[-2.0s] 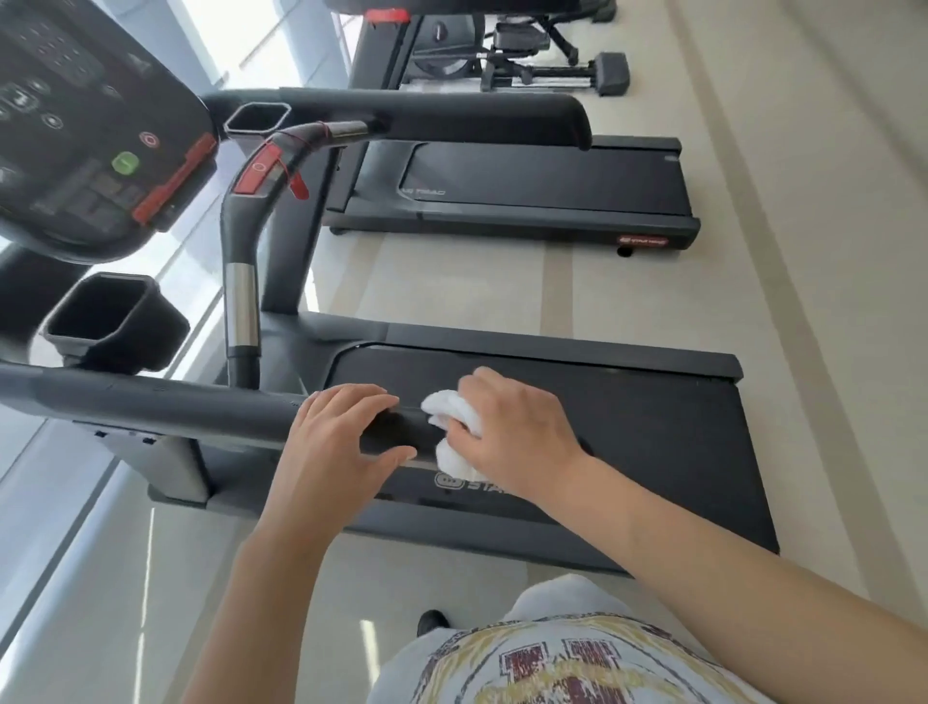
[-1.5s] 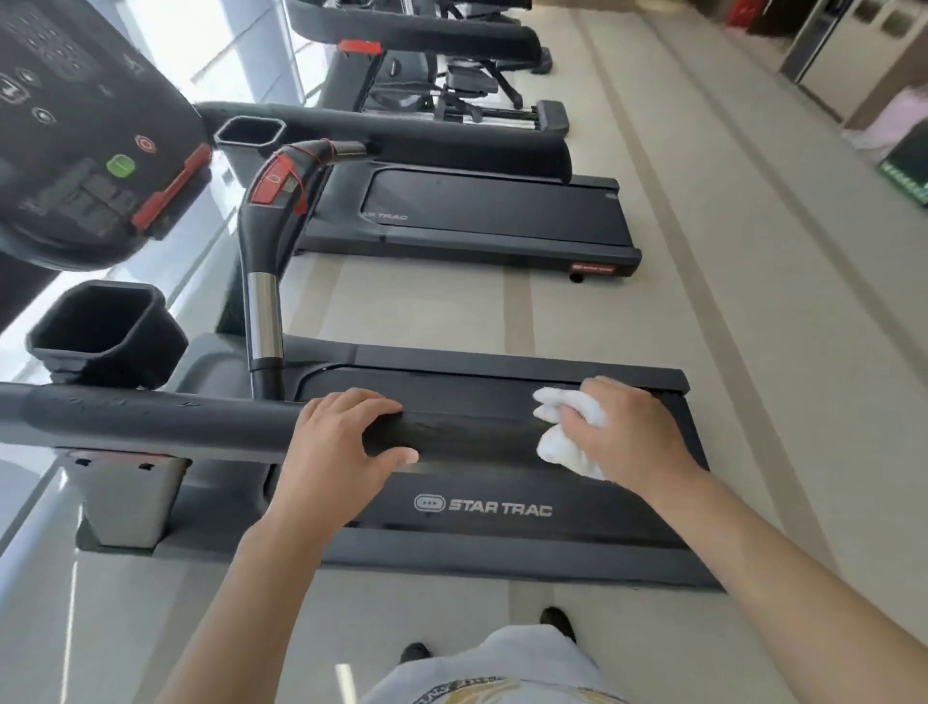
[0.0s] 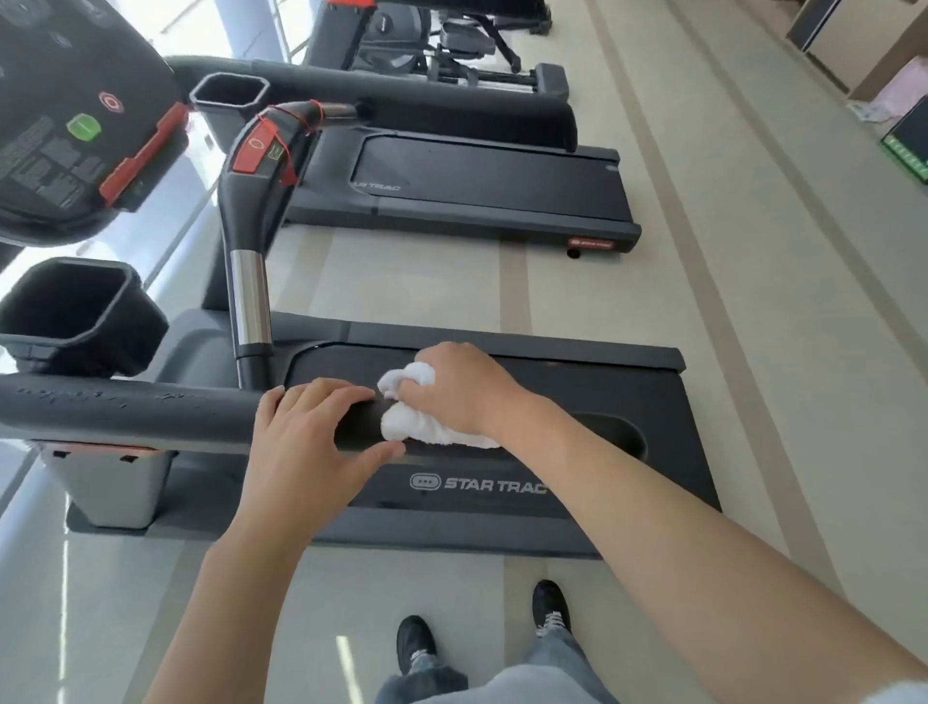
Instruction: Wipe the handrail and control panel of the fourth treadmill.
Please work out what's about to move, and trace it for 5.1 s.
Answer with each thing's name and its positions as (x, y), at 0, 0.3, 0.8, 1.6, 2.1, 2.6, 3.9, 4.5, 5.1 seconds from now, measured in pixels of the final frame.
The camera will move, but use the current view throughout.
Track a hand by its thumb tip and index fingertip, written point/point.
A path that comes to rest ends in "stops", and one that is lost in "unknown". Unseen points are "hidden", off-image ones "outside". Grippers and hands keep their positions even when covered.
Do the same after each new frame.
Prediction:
white towel: (418, 408) (600, 417) (562, 402) (534, 429) (440, 429) (264, 419) (160, 398) (292, 404) (323, 408)
left hand: (400, 446)/(372, 401) (535, 436)/(505, 409) (541, 445)/(523, 412) (533, 442)/(497, 414) (298, 443)/(290, 394) (179, 447)/(170, 384) (66, 427)/(59, 372) (169, 430)/(185, 380) (311, 441)/(306, 421)
right hand: (399, 382)/(426, 398) (579, 395)/(593, 413) (550, 417)/(561, 416) (521, 409)/(524, 390) (432, 419)/(453, 409) (257, 411)/(279, 399) (172, 390)/(193, 390) (303, 394)/(318, 405) (337, 412)/(357, 408)

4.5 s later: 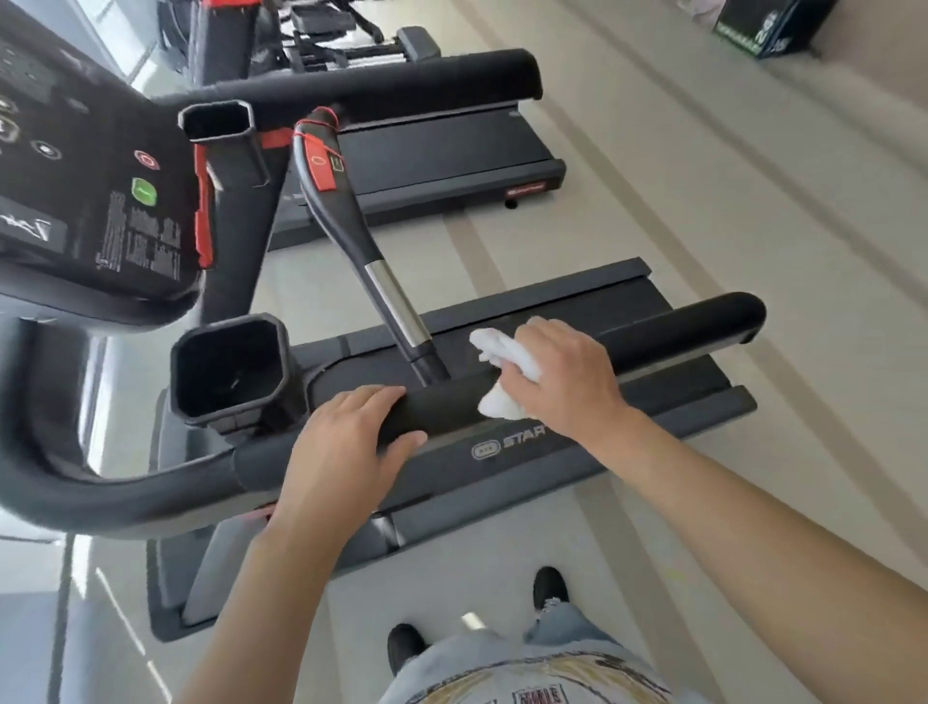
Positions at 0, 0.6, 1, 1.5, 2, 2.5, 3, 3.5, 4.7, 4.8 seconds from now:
white towel: (508, 372) (537, 364) (597, 340) (284, 438) (220, 451) (249, 327) (144, 414) (217, 402) (247, 392) (249, 373)
left hand: (419, 432)/(399, 389) (539, 395)/(520, 383) (458, 429)/(433, 383) (288, 479)/(282, 430) (204, 495)/(186, 461) (181, 442)/(190, 470) (176, 447)/(183, 477) (167, 446)/(179, 477) (167, 455)/(179, 484) (168, 456)/(177, 484)
right hand: (514, 360)/(534, 362) (547, 364)/(562, 354) (600, 320)/(619, 330) (291, 440)/(310, 428) (222, 440)/(249, 433) (242, 303)/(263, 306) (130, 418)/(150, 393) (219, 406)/(243, 391) (257, 394)/(271, 393) (257, 374)/(274, 369)

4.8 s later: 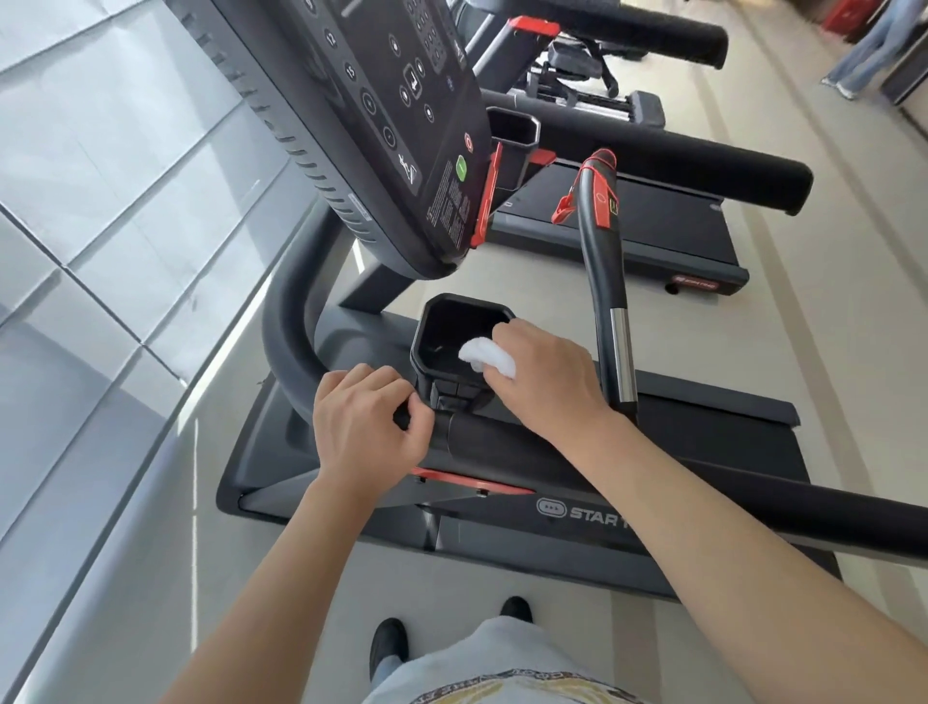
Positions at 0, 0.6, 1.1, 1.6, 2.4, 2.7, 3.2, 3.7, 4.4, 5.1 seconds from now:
white towel: (489, 357) (494, 394) (632, 408) (610, 253) (604, 223) (601, 282) (599, 335) (629, 415) (915, 521) outside
left hand: (399, 392)/(396, 418) (426, 391)/(433, 398) (561, 392)/(567, 390) (619, 373)/(597, 314) (626, 388)/(595, 323) (619, 383)/(588, 339) (580, 417)/(556, 452) (583, 433)/(563, 458) (757, 515)/(750, 478) outside
right hand: (493, 361)/(512, 364) (505, 415)/(519, 407) (634, 415)/(648, 407) (610, 255)/(621, 244) (607, 224)/(612, 213) (600, 290)/(609, 274) (599, 348)/(608, 336) (628, 407)/(602, 417) (892, 518)/(883, 516) outside

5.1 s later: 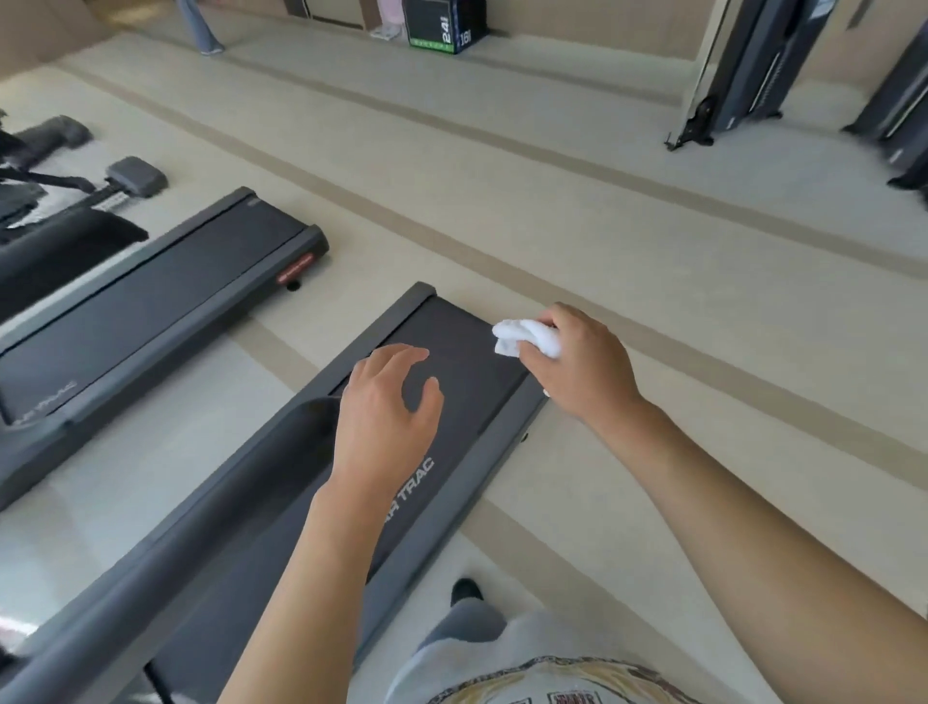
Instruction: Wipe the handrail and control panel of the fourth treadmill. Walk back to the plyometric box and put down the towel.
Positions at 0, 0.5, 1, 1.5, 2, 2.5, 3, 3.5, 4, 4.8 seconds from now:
white towel: (528, 340) (601, 207) (609, 98) (655, 47) outside outside outside outside outside outside
left hand: (428, 380)/(426, 353) (501, 217)/(500, 199) (516, 103)/(516, 87) (583, 59)/(580, 50) (611, 10)/(606, 1) outside outside outside outside outside
right hand: (528, 344)/(543, 344) (600, 207)/(614, 213) (610, 98)/(619, 100) (655, 47)/(662, 48) outside/(676, 2) outside outside outside outside outside

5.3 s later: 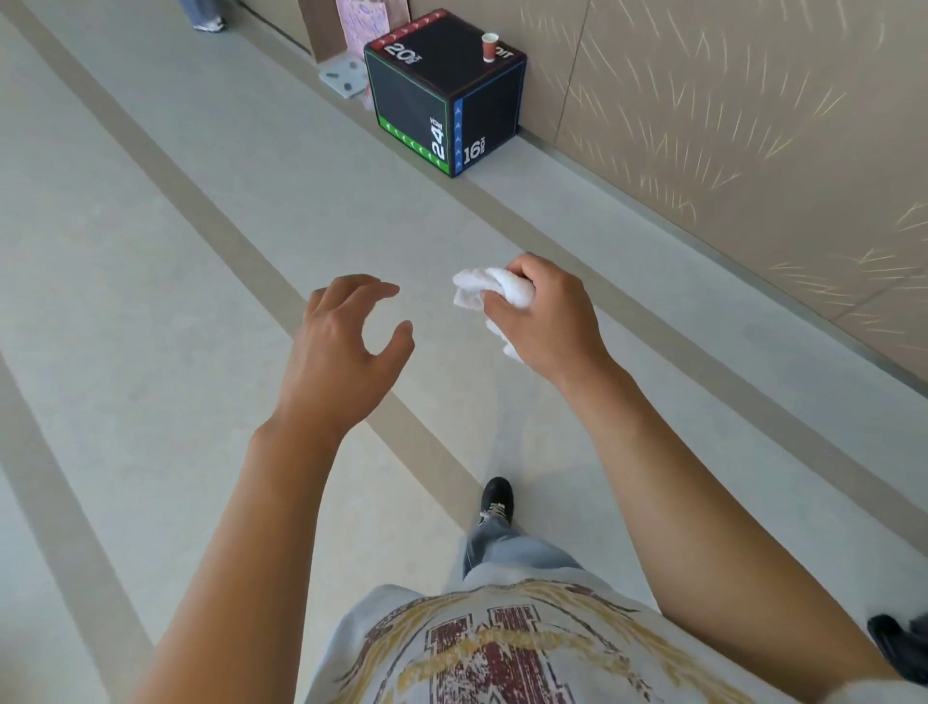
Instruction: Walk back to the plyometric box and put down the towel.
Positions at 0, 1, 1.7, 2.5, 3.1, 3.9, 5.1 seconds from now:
white towel: (493, 293) (551, 92) outside outside outside outside (442, 56)
left hand: (402, 329)/(394, 295) (497, 85)/(490, 74) outside outside outside outside (430, 55)/(435, 52)
right hand: (491, 295)/(508, 299) (548, 92)/(561, 98) outside outside outside outside (437, 57)/(445, 54)

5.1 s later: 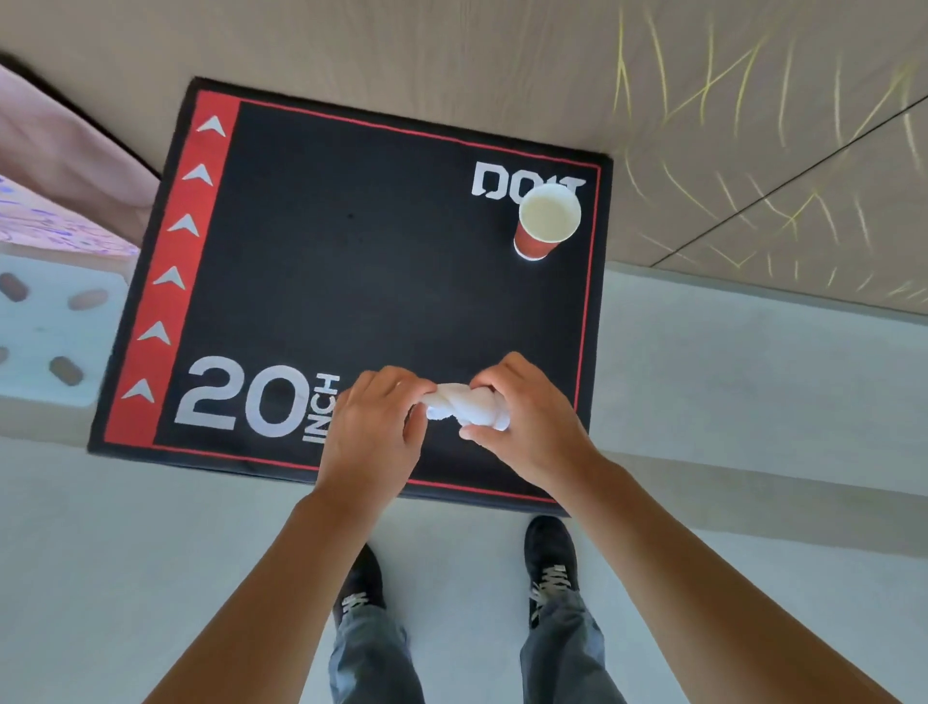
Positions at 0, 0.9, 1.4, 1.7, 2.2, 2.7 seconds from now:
white towel: (468, 406) (482, 409) (486, 364) (490, 362) (474, 422) (480, 441)
left hand: (409, 410)/(422, 393) (477, 442)/(470, 417) (468, 431)/(467, 390) (461, 426)/(473, 380) (472, 477)/(454, 470) (443, 408)/(451, 379)
right hand: (463, 432)/(476, 393) (510, 407)/(506, 394) (523, 391)/(523, 373) (497, 429)/(504, 394) (527, 478)/(514, 454) (495, 399)/(487, 368)

